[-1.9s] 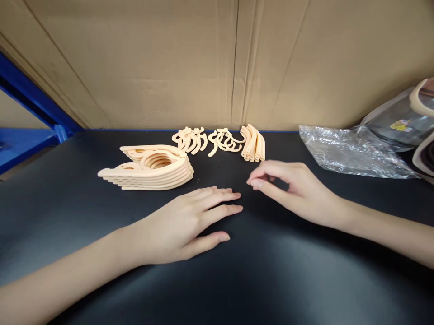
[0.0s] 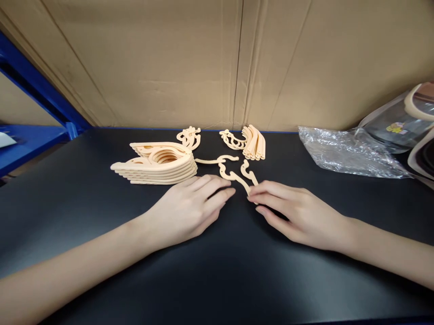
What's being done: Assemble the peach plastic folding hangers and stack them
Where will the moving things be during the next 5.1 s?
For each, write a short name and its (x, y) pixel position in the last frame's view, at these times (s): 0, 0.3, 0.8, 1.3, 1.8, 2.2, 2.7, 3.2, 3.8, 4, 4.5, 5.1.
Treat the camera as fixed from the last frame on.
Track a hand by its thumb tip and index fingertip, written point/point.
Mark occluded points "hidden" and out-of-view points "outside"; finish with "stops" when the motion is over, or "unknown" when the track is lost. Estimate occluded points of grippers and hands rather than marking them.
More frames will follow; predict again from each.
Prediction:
peach hanger end clip: (238, 179) (256, 196) (262, 215) (253, 215) (245, 201) stops
peach hanger end clip: (252, 175) (269, 190) (267, 206) (261, 207) (251, 196) stops
peach hanger end clip: (217, 162) (217, 162) (217, 162) (219, 168) (205, 150) (206, 138) stops
peach hanger hook: hidden hidden hidden hidden hidden hidden (234, 139) (236, 126) (266, 205) stops
left hand: (221, 203)/(233, 192) (227, 192)/(234, 179) (242, 202)/(254, 188) (242, 207)/(251, 195) (240, 207)/(250, 194) (239, 206)/(249, 194) (239, 204)/(249, 192) (236, 200)/(245, 185) (238, 195)/(243, 178) stops
right hand: (260, 209)/(248, 202) (288, 220)/(281, 219) (274, 205)/(264, 199) (229, 156)/(226, 158) (203, 138)/(203, 143) (208, 123)/(207, 126) (231, 137)/(242, 131) (239, 127)/(246, 133) (258, 155)/(271, 158) (251, 130)/(265, 131) (260, 139)/(265, 140) (263, 138)/(268, 141)

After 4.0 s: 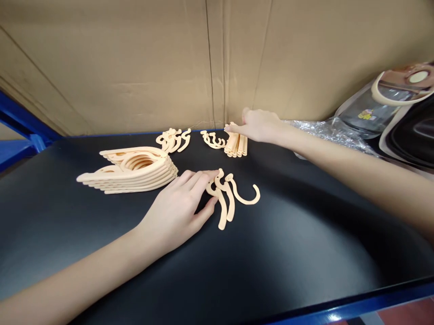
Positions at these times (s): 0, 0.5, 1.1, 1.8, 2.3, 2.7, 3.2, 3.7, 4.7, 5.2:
peach hanger end clip: (222, 200) (222, 200) (222, 200) (222, 200) (222, 200) (222, 200) (222, 200) (222, 200) (222, 209) (222, 231)
peach hanger end clip: (231, 194) (231, 194) (231, 194) (231, 194) (231, 194) (231, 194) (231, 194) (231, 194) (233, 203) (242, 219)
peach hanger arm: hidden hidden hidden (257, 145) (260, 147) (261, 148) (262, 148) (258, 140) (259, 151) (227, 177)
peach hanger arm: hidden hidden hidden hidden (254, 144) (255, 145) (255, 145) (252, 139) (261, 148) (225, 172)
left hand: (216, 196)/(219, 177) (216, 196)/(220, 178) (215, 197)/(220, 177) (215, 197)/(219, 178) (215, 197)/(220, 178) (215, 197)/(219, 178) (215, 198)/(219, 179) (215, 197)/(219, 178) (217, 206)/(233, 195) (208, 200)/(224, 190)
right hand: (227, 129)/(243, 128) (239, 136)/(245, 138) (243, 135)/(248, 138) (242, 140)/(246, 141) (246, 141)/(250, 140) (242, 138)/(249, 137) (238, 140)/(248, 138) (251, 134)/(254, 125) (247, 147)/(244, 126) (230, 172)/(229, 170)

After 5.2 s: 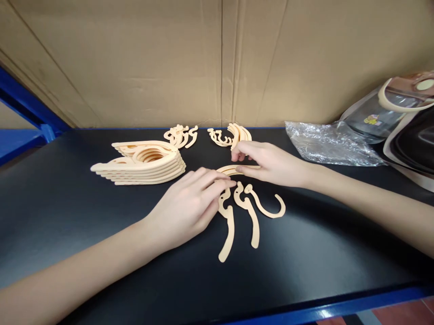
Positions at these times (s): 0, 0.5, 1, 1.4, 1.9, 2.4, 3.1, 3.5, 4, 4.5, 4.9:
peach hanger hook: (267, 214) (277, 201) (274, 187) (281, 163) (268, 154) (287, 135) (268, 168) (270, 172) (271, 175) stops
peach hanger arm: (237, 172) (240, 174) (239, 173) (242, 172) (242, 173) (245, 170) (189, 220) (192, 218) (182, 214) (196, 200) (198, 200)
left hand: (219, 193)/(234, 185) (221, 184)/(215, 183) (218, 181)/(210, 183) (217, 178)/(211, 176) (220, 180)/(212, 178) (212, 170)/(207, 173) (219, 163)/(220, 171) (230, 177)/(227, 183) (228, 183)/(228, 184) (225, 180)/(230, 185) (228, 197)/(223, 205)
right hand: (240, 168)/(238, 165) (269, 201)/(267, 205) (274, 189)/(268, 193) (285, 170)/(273, 169) (286, 155)/(269, 160) (275, 167)/(273, 161) (261, 199)/(253, 184) (261, 203)/(254, 191) (261, 192)/(255, 187) (260, 194)/(254, 188) (261, 188)/(250, 189)

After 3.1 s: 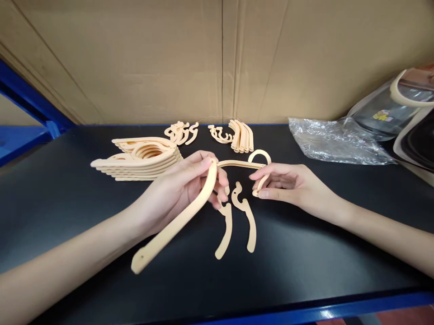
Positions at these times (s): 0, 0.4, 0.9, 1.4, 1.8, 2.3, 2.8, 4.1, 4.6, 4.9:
peach hanger hook: (267, 165) (268, 169) (269, 173) (269, 174) (271, 173) (274, 173) (265, 183) stops
peach hanger arm: (183, 218) (186, 215) (178, 211) (192, 198) (195, 197) (208, 193) (215, 197) (215, 195) stops
left hand: (215, 160)/(216, 169) (226, 175)/(223, 181) (225, 181)/(225, 182) (221, 178)/(227, 182) (225, 195)/(220, 203) (237, 205)/(243, 193) (242, 213)/(251, 204) (241, 213)/(250, 202) (238, 211)/(255, 202) (237, 208)/(251, 202)
right hand: (259, 198)/(251, 182) (259, 202)/(252, 189) (258, 190)/(254, 185) (258, 193)/(252, 186) (259, 187)/(249, 187) (266, 189)/(251, 154) (262, 207)/(245, 190) (261, 194)/(252, 190) (259, 197)/(255, 202) (257, 196)/(253, 198)

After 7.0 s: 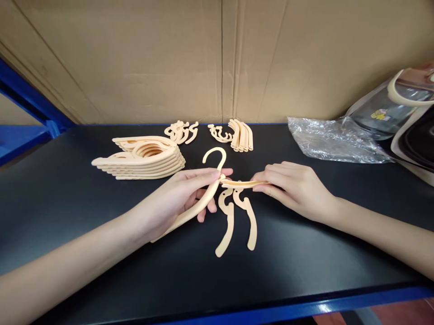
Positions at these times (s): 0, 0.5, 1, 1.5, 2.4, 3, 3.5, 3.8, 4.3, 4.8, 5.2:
peach hanger hook: (222, 154) (229, 155) (233, 160) (231, 154) (232, 154) (231, 162) (232, 160) (233, 161) (238, 160) (244, 162) (248, 182)
peach hanger arm: (191, 213) (191, 217) (196, 218) (199, 211) (196, 209) (191, 214) (193, 213) (198, 212) (202, 209) (186, 208) (193, 206)
peach hanger arm: (254, 184) (256, 185) (257, 196) (258, 194) (258, 195) (256, 194) (256, 194) (256, 196) (258, 196) (259, 195) (272, 204)
left hand: (225, 174)/(234, 172) (231, 179)/(240, 182) (232, 189)/(238, 196) (231, 183)/(233, 203) (232, 188)/(240, 196) (228, 187)/(240, 190) (231, 191)/(239, 197) (232, 191)/(239, 195) (227, 193)/(232, 209) (230, 200)/(221, 210) (235, 210)/(227, 206)
right hand: (256, 189)/(254, 185) (257, 190)/(254, 185) (254, 202)/(261, 199) (252, 201)/(262, 202) (252, 204)/(264, 204) (253, 200)/(263, 197) (254, 200)/(266, 197) (252, 200)/(263, 199) (252, 204)/(267, 205) (253, 204)/(265, 202) (261, 191)/(263, 195)

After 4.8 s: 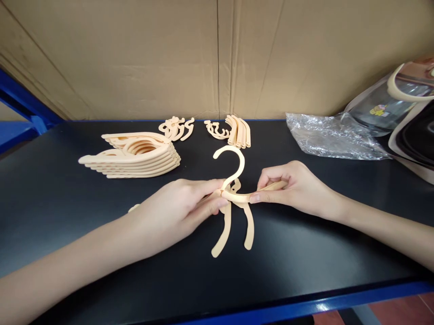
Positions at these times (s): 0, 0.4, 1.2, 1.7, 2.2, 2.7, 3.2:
peach hanger end clip: (248, 210) (248, 210) (248, 210) (248, 210) (248, 210) (248, 210) (250, 201)
peach hanger hook: (241, 159) (246, 180) (250, 164) (265, 143) stops
peach hanger arm: (181, 209) (187, 207) (194, 205) (235, 179) (235, 176) (240, 172) (240, 166)
peach hanger arm: (257, 193) (271, 204) (256, 168) (270, 142) (267, 141) stops
left hand: (227, 200)/(218, 210) (233, 210)/(224, 205) (239, 214)/(239, 196) (219, 177)/(224, 167) (208, 166)/(213, 158) (228, 199)/(241, 177) (239, 244)/(256, 212)
right hand: (251, 202)/(263, 200) (260, 190)/(261, 194) (257, 192)/(247, 187) (265, 163)/(269, 164) (260, 164)/(260, 160) stops

